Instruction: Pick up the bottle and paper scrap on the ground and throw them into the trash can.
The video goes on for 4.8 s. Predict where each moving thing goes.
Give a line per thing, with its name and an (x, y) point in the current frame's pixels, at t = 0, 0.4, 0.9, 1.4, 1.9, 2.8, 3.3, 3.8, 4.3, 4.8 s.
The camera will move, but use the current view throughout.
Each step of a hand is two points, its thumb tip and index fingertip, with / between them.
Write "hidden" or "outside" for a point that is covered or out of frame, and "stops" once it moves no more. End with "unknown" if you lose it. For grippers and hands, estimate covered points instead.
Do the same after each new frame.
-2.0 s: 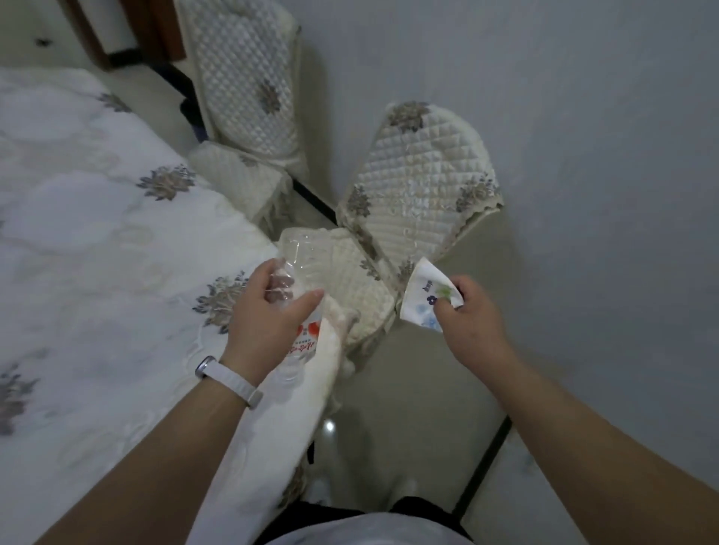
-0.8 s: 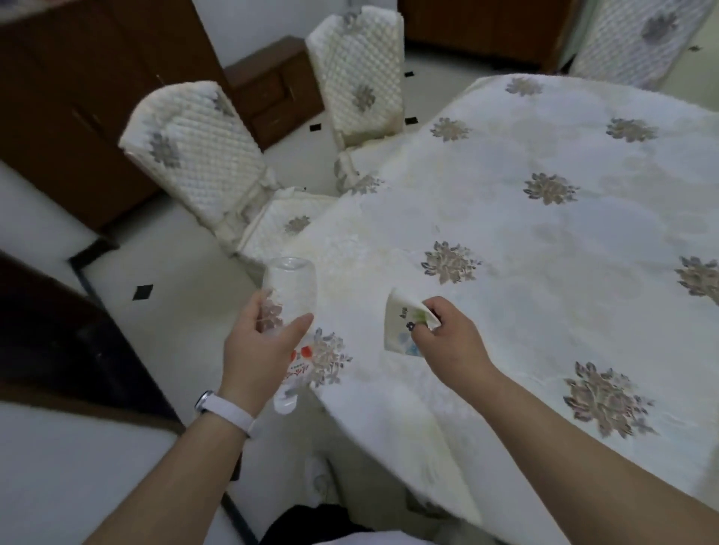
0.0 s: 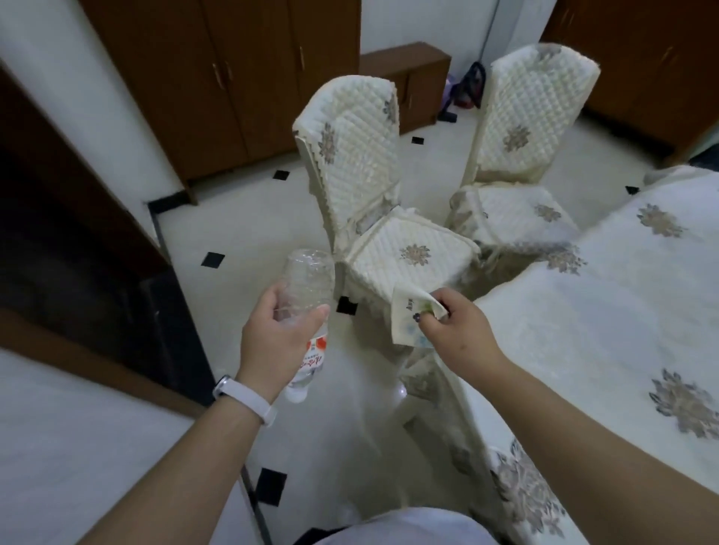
clear plastic bottle: (307, 315) (222, 254) (197, 138) (154, 100) (149, 59) (238, 14) outside outside outside outside
flattened printed paper cup: (412, 314) (312, 245) (264, 128) (215, 94) (210, 65) (278, 26) (303, 10) (348, 18) (416, 4) outside
left hand: (326, 306)/(307, 285) (239, 249)/(222, 230) (209, 128)/(188, 115) (161, 88)/(150, 86) (155, 52)/(150, 46) (244, 13)/(243, 7) outside outside outside outside
right hand: (423, 314)/(422, 313) (321, 245)/(318, 243) (273, 128)/(270, 126) (222, 95)/(219, 92) (217, 67)/(211, 62) (283, 28)/(280, 25) (306, 11)/(305, 8) (349, 19)/(348, 18) (418, 5)/(417, 4) (468, 1)/outside

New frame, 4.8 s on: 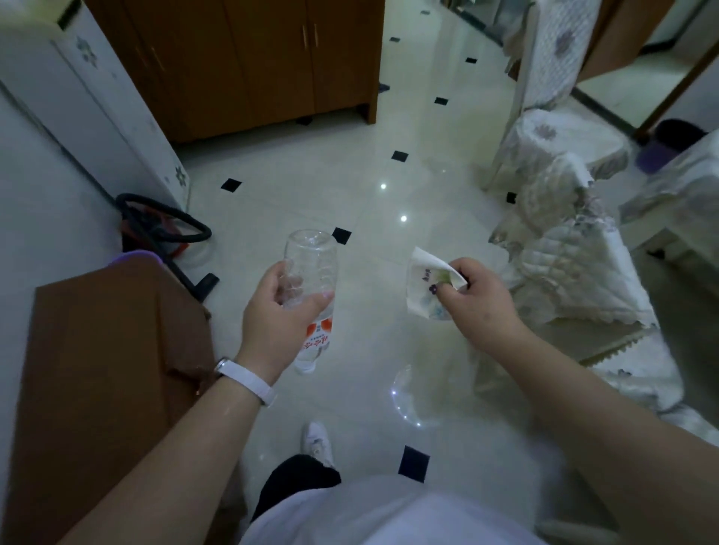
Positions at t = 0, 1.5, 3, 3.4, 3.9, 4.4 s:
clear plastic bottle: (310, 292) (433, 37) outside outside outside outside
flattened printed paper cup: (429, 284) (487, 65) outside outside outside outside
left hand: (330, 292)/(304, 264) (441, 41)/(436, 23) outside outside outside outside
right hand: (441, 286)/(440, 285) (493, 65)/(491, 65) outside outside outside outside

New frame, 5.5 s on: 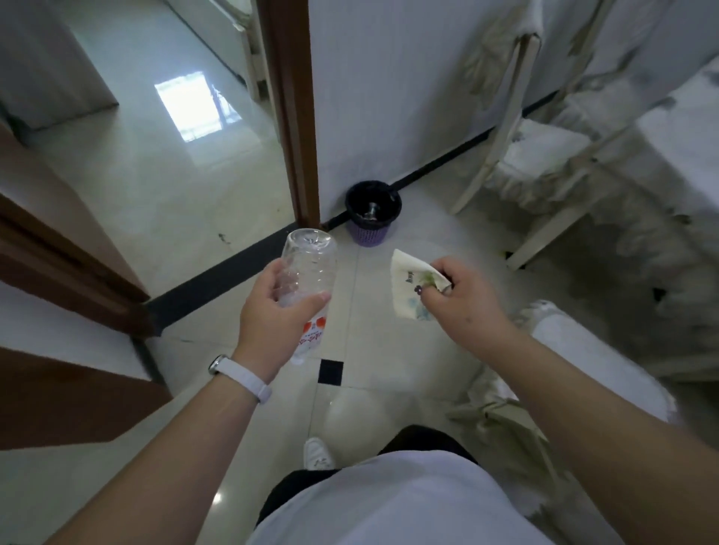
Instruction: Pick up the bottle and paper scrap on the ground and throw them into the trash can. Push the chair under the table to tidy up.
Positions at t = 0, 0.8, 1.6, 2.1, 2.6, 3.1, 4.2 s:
clear plastic bottle: (307, 288) (383, 112) (397, 87) (376, 146) (370, 193) (393, 153) hidden
flattened printed paper cup: (413, 285) (457, 129) (441, 90) (408, 148) (393, 189) (400, 156) hidden
left hand: (326, 292)/(302, 258) (391, 121)/(383, 94) (404, 94)/(400, 76) (382, 144)/(372, 140) (375, 192)/(366, 192) (396, 152)/(391, 149) outside
right hand: (425, 287)/(425, 284) (461, 138)/(460, 135) (445, 102)/(444, 99) (412, 154)/(412, 153) (393, 193)/(394, 193) (416, 152)/(418, 156) (543, 13)/(551, 14)

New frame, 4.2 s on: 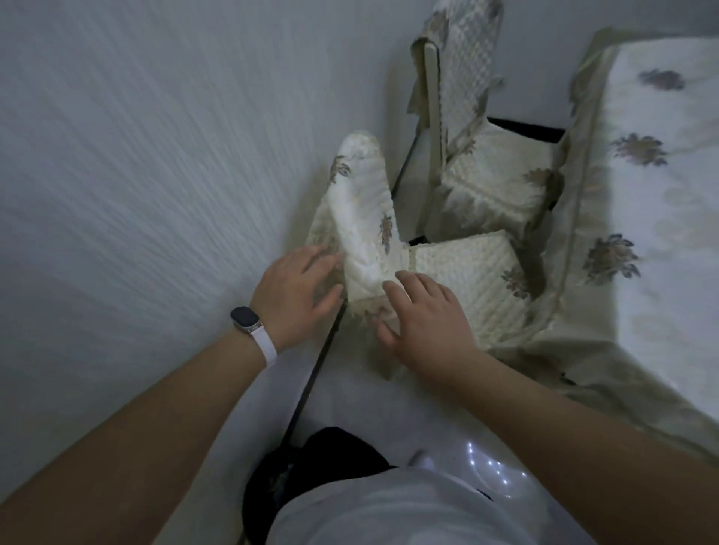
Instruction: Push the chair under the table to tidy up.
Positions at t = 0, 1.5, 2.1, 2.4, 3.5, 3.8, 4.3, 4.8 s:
chair with quilted cream cover: (399, 264) (398, 203) (490, 162) (553, 146) (590, 111) (577, 102) (583, 93) (566, 103)
left hand: (335, 286)/(333, 258) (375, 192)/(386, 172) (514, 134)/(523, 115) (591, 111)/(600, 93) (630, 75)/(644, 69) (613, 70)/(637, 63) (618, 68)/(646, 61) (595, 81)/(620, 73)
right hand: (380, 321)/(393, 293) (376, 225)/(395, 210) (521, 156)/(537, 150) (605, 133)/(618, 134) (646, 121)/(676, 135) (609, 117)/(632, 133) (609, 113)/(630, 125) (597, 133)/(623, 140)

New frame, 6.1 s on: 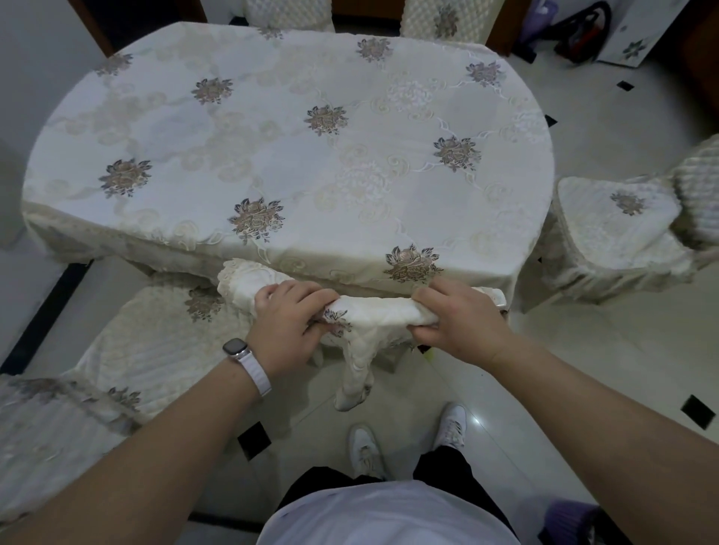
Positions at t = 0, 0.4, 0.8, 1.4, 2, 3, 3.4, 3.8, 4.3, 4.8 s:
chair with quilted cream cover: (365, 326) (363, 308) (367, 293) (345, 286) (218, 264) stops
chair with quilted cream cover: (107, 388) (107, 388) (107, 388) (107, 388) (107, 388) (107, 388) outside outside outside outside
left hand: (332, 321)/(336, 295) (331, 300)/(337, 273) (334, 287)/(339, 263) (312, 271)/(307, 247) (91, 380)/(73, 364) outside outside outside outside outside
right hand: (415, 327)/(418, 308) (408, 307)/(414, 294) (409, 298)/(413, 279) (357, 261)/(346, 241) (184, 315)/(170, 290) outside outside outside outside outside

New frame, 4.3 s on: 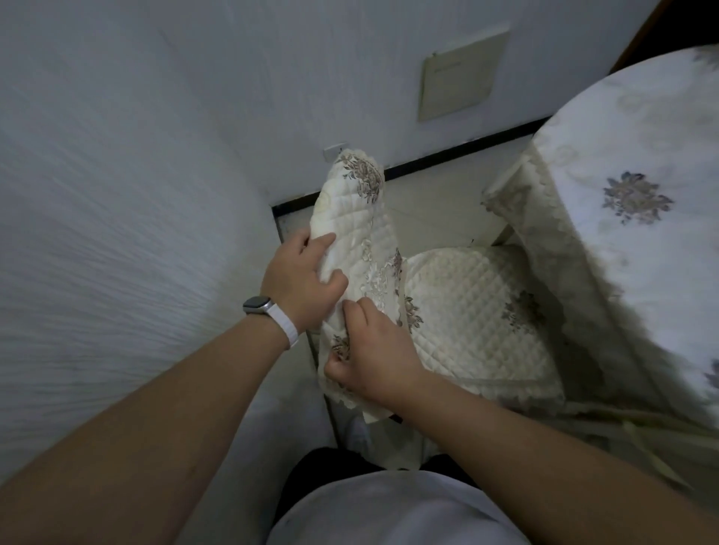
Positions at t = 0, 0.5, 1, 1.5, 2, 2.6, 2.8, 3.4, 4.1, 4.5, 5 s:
chair with quilted cream cover: (388, 287) (435, 287) (471, 293) (527, 284) (548, 289) (538, 282) (543, 280) (548, 278) (553, 273) (532, 257) (532, 257)
left hand: (338, 269)/(330, 239) (413, 278)/(402, 248) (460, 298)/(458, 250) (571, 293)/(553, 245) (561, 267)/(567, 233) (553, 237)/(562, 221) (560, 235)/(568, 221) (569, 231)/(581, 218) (568, 228)/(579, 215) (684, 395)/(705, 376) outside
right hand: (333, 359)/(346, 319) (420, 370)/(425, 317) (509, 381)/(506, 334) (625, 363)/(621, 329) (636, 355)/(653, 325) (599, 303)/(632, 306) (610, 303)/(641, 308) (611, 300)/(642, 305) (611, 296)/(635, 295) outside outside

